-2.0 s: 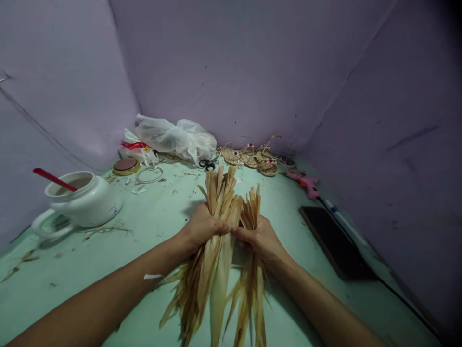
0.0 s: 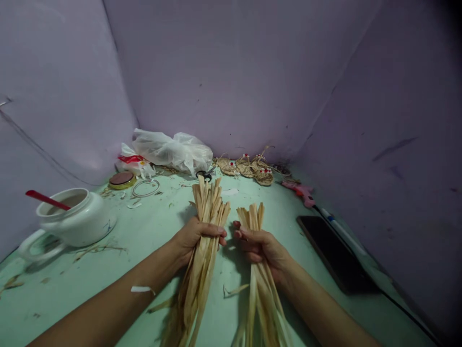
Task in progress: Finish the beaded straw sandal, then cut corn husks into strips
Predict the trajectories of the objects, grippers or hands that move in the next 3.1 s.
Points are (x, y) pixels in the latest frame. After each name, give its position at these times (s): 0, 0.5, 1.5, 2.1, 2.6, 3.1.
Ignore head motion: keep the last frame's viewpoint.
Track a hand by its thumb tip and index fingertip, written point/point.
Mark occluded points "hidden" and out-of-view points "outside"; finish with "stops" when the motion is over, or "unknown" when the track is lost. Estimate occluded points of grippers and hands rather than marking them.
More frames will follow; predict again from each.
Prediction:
thick bundle of dried corn husks: (201, 257) (205, 263) (199, 264) (201, 263) (205, 262) (208, 265)
thin bundle of corn husk strips: (258, 274) (255, 277) (252, 279) stops
left hand: (226, 233)/(226, 234) (229, 244)/(237, 230) (222, 236)/(230, 230) (223, 237)/(234, 224) (224, 237)/(229, 221) (231, 241)/(229, 223)
right hand: (241, 231)/(238, 228) (236, 231)/(241, 238) (238, 230)/(239, 233) (234, 232)/(235, 233) (232, 238)/(234, 236) (235, 243)/(238, 246)

